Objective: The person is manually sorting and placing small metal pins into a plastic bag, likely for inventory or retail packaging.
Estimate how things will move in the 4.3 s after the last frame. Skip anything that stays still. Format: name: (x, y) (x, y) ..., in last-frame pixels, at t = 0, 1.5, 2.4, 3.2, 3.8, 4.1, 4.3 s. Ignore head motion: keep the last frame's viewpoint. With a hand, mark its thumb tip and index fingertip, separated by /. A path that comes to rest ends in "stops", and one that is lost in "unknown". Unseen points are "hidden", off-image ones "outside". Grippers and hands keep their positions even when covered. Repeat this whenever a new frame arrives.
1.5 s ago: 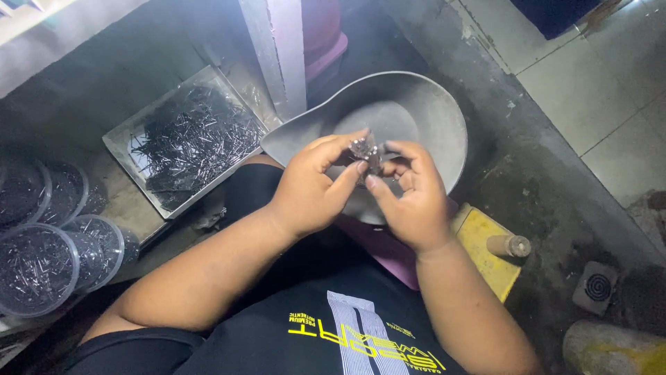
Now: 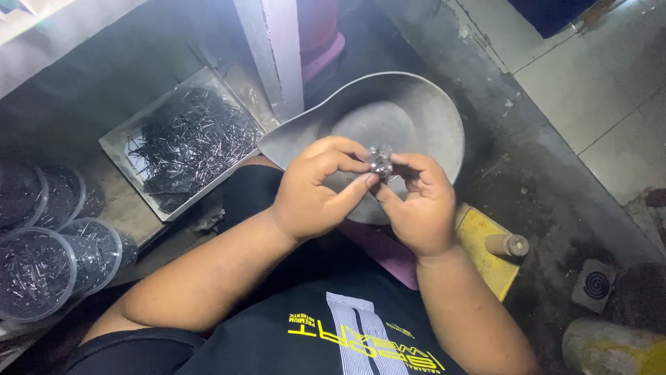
bunch of small metal pins: (380, 162) (337, 153) (354, 170) (359, 169) (349, 158) (333, 145) (333, 149)
left hand: (374, 173)/(368, 168) (337, 162)/(343, 142) (358, 179)/(362, 156) (366, 180)/(368, 155) (353, 168)/(358, 142) (332, 156)/(339, 131) (331, 159)/(338, 136)
right hand: (369, 180)/(391, 157) (365, 185)/(368, 184) (401, 152)/(397, 159) (386, 153)/(384, 146) (387, 159)/(385, 146) (369, 193)/(369, 174) (364, 194)/(366, 180)

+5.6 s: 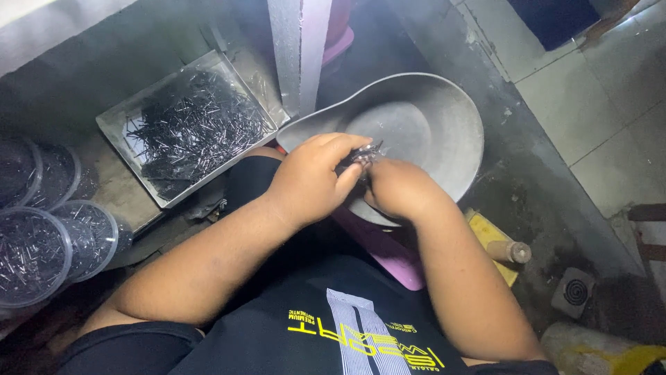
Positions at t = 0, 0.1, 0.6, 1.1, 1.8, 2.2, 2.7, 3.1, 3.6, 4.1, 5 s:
bunch of small metal pins: (362, 154) (363, 155) (377, 167) (381, 168) (358, 156) (359, 155) (364, 157) (364, 157) (367, 161) (380, 172) (379, 167)
left hand: (362, 163)/(369, 142) (363, 163)/(369, 142) (378, 179)/(384, 154) (383, 179)/(390, 155) (356, 164)/(367, 143) (357, 164)/(365, 142) (361, 166)/(369, 144) (364, 167)/(371, 144) (368, 171)/(374, 148) (384, 180)/(388, 156) (382, 178)/(387, 154)
right hand: (365, 185)/(372, 186) (367, 189)/(374, 188) (431, 144)/(425, 155) (407, 161)/(410, 157) (390, 189)/(387, 172) (387, 189)/(393, 183) (390, 188)/(396, 190) (391, 188)/(396, 194) (403, 168)/(401, 168) (430, 146)/(421, 154) (402, 172)/(405, 150)

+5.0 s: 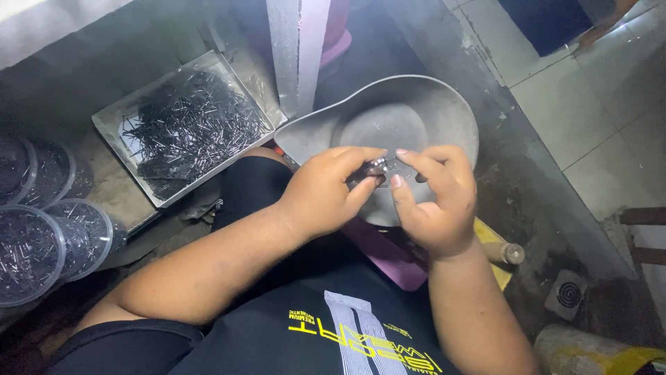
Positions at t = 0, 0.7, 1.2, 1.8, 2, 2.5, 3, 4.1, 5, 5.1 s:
bunch of small metal pins: (375, 168) (379, 172) (381, 176) (386, 165) (384, 165) (384, 165) (394, 169) (393, 177) (392, 173) (390, 168)
left hand: (377, 178)/(382, 154) (381, 182)/(384, 159) (385, 187)/(388, 163) (377, 176)/(395, 154) (376, 177)/(387, 154) (391, 177)/(384, 150) (394, 186)/(388, 143) (405, 198)/(398, 164) (398, 190)/(398, 165) (395, 185)/(392, 161)
right hand: (397, 172)/(400, 151) (392, 178)/(390, 164) (399, 176)/(395, 166) (389, 179)/(399, 158) (379, 191)/(392, 162) (388, 176)/(400, 171) (394, 177)/(402, 163) (386, 199)/(409, 175) (388, 181)/(390, 177) (378, 188)/(396, 161)

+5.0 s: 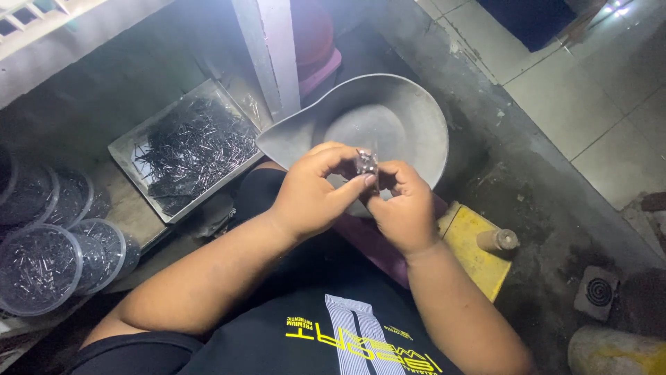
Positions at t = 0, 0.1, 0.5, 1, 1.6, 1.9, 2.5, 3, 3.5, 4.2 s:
bunch of small metal pins: (365, 165) (362, 160) (361, 158) (364, 157) (368, 158) (368, 153) (364, 158) (355, 155) (356, 151) (366, 157)
left hand: (369, 178)/(366, 155) (366, 174)/(362, 152) (365, 171)/(362, 150) (370, 172)/(369, 149) (366, 173)/(371, 148) (374, 199)/(366, 124) (356, 172)/(359, 155) (351, 169)/(350, 147) (352, 170)/(351, 142) (355, 170)/(358, 147)
right hand: (365, 174)/(367, 170) (356, 181)/(370, 155) (363, 178)/(362, 156) (363, 175)/(375, 162) (358, 170)/(375, 158) (357, 171)/(372, 159) (361, 179)/(374, 153) (358, 194)/(367, 146) (355, 224)/(368, 135) (370, 175)/(367, 145)

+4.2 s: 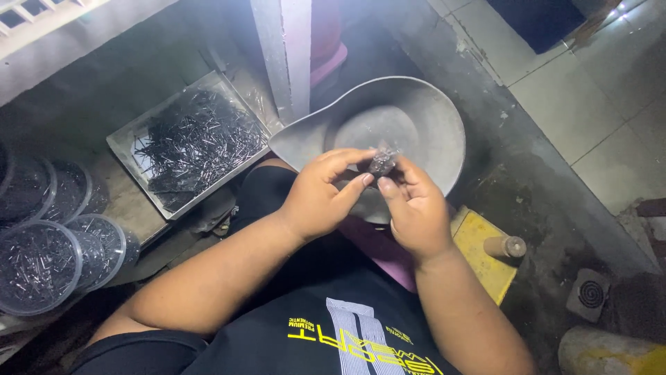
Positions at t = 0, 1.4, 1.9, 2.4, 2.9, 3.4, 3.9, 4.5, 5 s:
bunch of small metal pins: (382, 162) (394, 161) (378, 152) (377, 156) (377, 157) (342, 146) (353, 161) (349, 159) (367, 164)
left hand: (370, 175)/(375, 152) (376, 179)/(376, 145) (373, 171)/(369, 149) (366, 169)/(372, 146) (375, 173)/(378, 147) (341, 158)/(346, 136) (348, 171)/(356, 152) (347, 171)/(350, 150) (367, 178)/(369, 155)
right hand: (385, 180)/(383, 149) (396, 173)/(393, 149) (371, 197)/(388, 142) (381, 177)/(391, 148) (380, 181)/(386, 161) (376, 185)/(375, 176) (375, 189)/(376, 188) (367, 177)/(374, 175) (417, 137)/(412, 138)

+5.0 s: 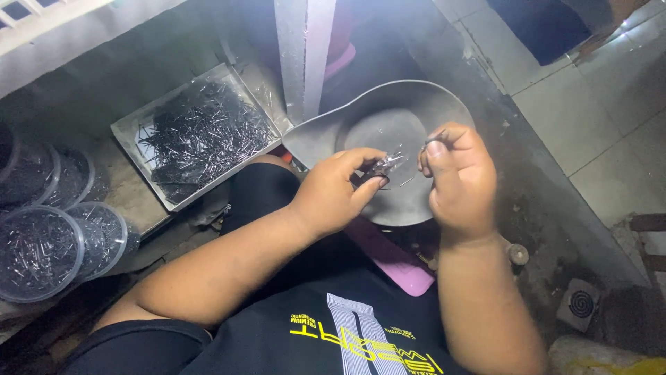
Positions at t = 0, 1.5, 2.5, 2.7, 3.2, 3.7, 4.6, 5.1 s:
bunch of small metal pins: (381, 166) (374, 162) (373, 163) (373, 162) (373, 161) (374, 159) (377, 164) (356, 141)
left hand: (380, 180)/(383, 156) (371, 174)/(373, 157) (370, 174)/(373, 152) (370, 175)/(373, 153) (370, 173)/(371, 152) (370, 172)/(372, 152) (373, 178)/(381, 155) (350, 153)/(356, 131)
right hand: (434, 141)/(428, 142) (381, 188)/(374, 189) (375, 199)/(368, 192) (371, 205)/(370, 198) (368, 207)/(373, 203) (385, 176)/(392, 177) (423, 152)/(415, 125) (388, 192)/(392, 185)

